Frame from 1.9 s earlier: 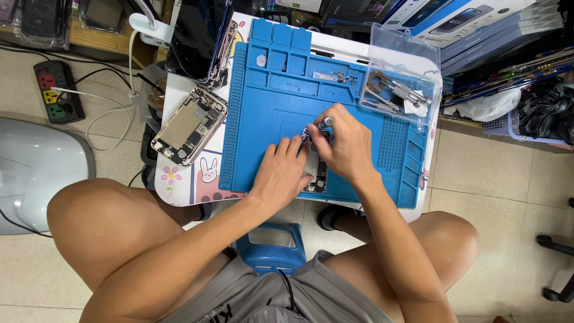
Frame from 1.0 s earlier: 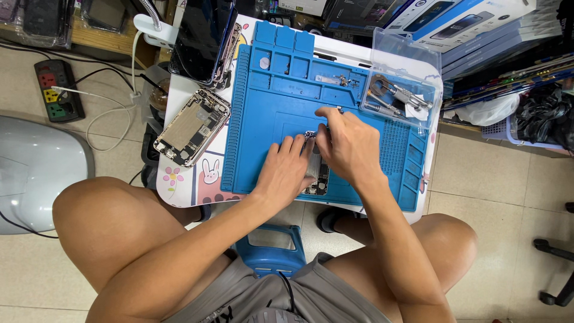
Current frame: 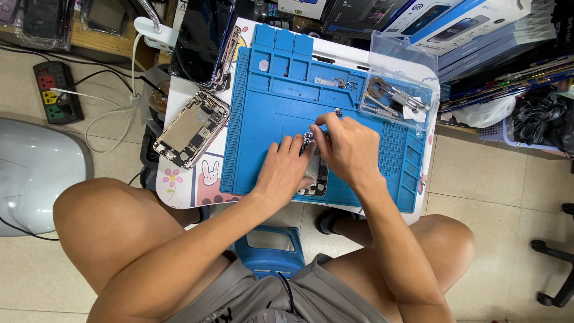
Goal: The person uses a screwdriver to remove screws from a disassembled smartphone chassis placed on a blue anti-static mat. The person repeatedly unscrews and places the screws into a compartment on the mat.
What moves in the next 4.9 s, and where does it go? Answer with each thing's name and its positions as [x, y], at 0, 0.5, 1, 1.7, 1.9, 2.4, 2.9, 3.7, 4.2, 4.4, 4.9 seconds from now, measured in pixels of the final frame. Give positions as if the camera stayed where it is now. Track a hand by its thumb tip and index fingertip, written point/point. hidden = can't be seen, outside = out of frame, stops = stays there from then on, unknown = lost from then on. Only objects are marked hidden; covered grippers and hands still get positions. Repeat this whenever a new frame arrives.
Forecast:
precision screwdriver: [324, 135] [326, 138] [324, 136] [326, 138] [325, 139] [327, 137] [328, 136] [346, 136] [329, 143] [327, 143] [325, 144]
left hand: [313, 181]/[311, 144] [312, 180]/[313, 141] [313, 181]/[311, 144] [312, 180]/[309, 145] [312, 181]/[309, 145] [311, 181]/[311, 144] [313, 180]/[311, 143] [313, 181]/[314, 143] [303, 151]/[297, 132] [297, 149]/[295, 127] [297, 147]/[299, 123]
right hand: [317, 128]/[321, 125] [319, 130]/[315, 120] [321, 128]/[319, 122] [316, 131]/[316, 121] [314, 131]/[317, 120] [317, 131]/[318, 125] [318, 134]/[319, 123] [339, 131]/[344, 130] [321, 135]/[322, 131] [318, 136]/[319, 131] [317, 139]/[316, 136]

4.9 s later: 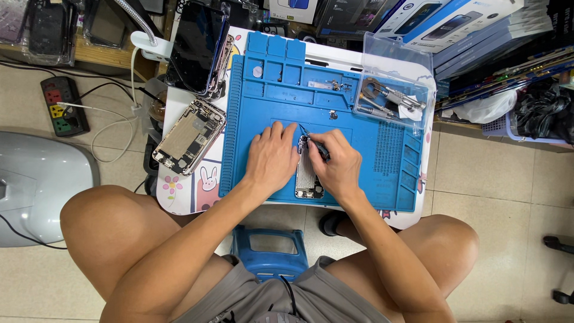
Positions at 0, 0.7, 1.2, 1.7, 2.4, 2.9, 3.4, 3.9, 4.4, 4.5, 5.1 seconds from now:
precision screwdriver: [318, 146] [318, 145] [334, 138] [348, 135] [366, 132] [379, 134] [379, 136] [381, 136] [379, 136] stops
left hand: [292, 149]/[293, 126] [294, 147]/[297, 124] [297, 147]/[299, 125] [293, 147]/[295, 125] [306, 147]/[305, 145] [306, 142]/[306, 143] [308, 121]/[306, 121] stops
right hand: [310, 142]/[310, 138] [310, 140]/[311, 137] [325, 133]/[324, 131] [338, 127]/[339, 125] [354, 120]/[353, 124] [368, 121]/[365, 126] [367, 122]/[364, 128] [369, 122]/[366, 127] [367, 123]/[363, 129] stops

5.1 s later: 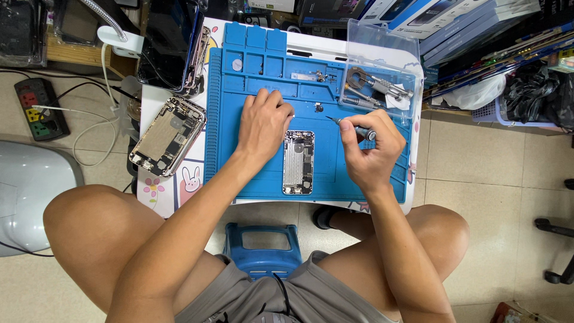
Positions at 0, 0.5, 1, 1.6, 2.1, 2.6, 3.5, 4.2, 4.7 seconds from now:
precision screwdriver: [358, 130] [357, 131] [356, 130] [363, 122] [343, 117] [317, 129] [316, 130] [313, 132] [308, 134]
left hand: [288, 117]/[288, 116] [288, 117]/[288, 116] [288, 121]/[288, 114] [301, 124]/[298, 124] [318, 190]/[305, 192] [304, 181]/[296, 171] [301, 182]/[294, 148] stops
right hand: [344, 116]/[343, 122] [345, 117]/[342, 122] [342, 117]/[340, 123] [362, 116]/[351, 117] [329, 117]/[329, 114] [303, 131]/[307, 129] [304, 133]/[307, 130] [302, 136]/[306, 133] [297, 133]/[303, 122]

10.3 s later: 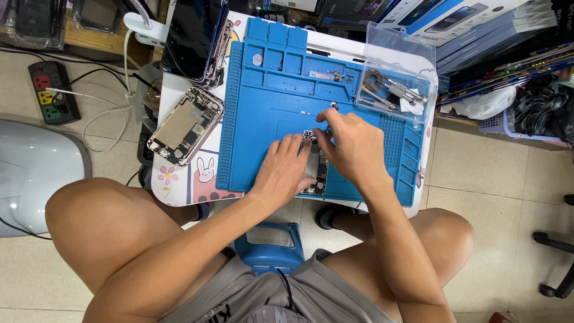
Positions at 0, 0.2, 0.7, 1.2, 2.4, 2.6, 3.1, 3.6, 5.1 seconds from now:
precision screwdriver: [327, 133] [326, 134] [328, 133] [327, 132] [347, 125] [346, 125] [347, 124] [347, 125] [354, 123]
left hand: [314, 181]/[307, 142] [314, 182]/[307, 142] [314, 182]/[307, 143] [313, 182]/[308, 142] [321, 161]/[304, 129] [322, 160]/[303, 129] [324, 159]/[307, 127] [328, 160]/[311, 126] [311, 161]/[306, 133]
right hand: [320, 130]/[320, 122] [319, 135]/[320, 126] [320, 131]/[320, 118] [321, 136]/[319, 119] [339, 124]/[351, 115] [339, 124]/[351, 116] [338, 123]/[350, 116] [338, 124]/[349, 116] [342, 116]/[352, 115]

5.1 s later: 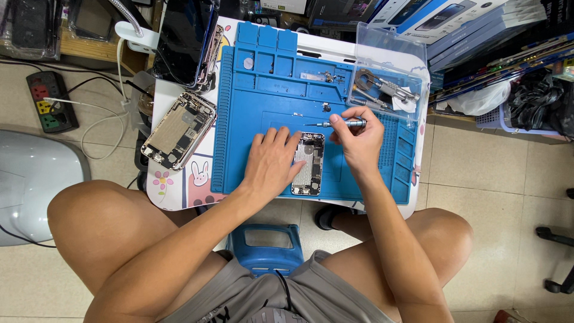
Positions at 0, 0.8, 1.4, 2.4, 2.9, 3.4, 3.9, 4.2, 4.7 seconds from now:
precision screwdriver: [344, 123] [324, 131] [317, 130] [314, 130] stops
left hand: [304, 162]/[298, 134] [303, 172]/[298, 144] stops
right hand: [332, 116]/[342, 115] [313, 123]/[318, 130] [304, 128]/[313, 131] [301, 125]/[310, 115] [304, 127]/[299, 115] [304, 131]/[296, 116] [308, 132]/[300, 120] [304, 127]/[302, 121] [306, 134]/[304, 124]

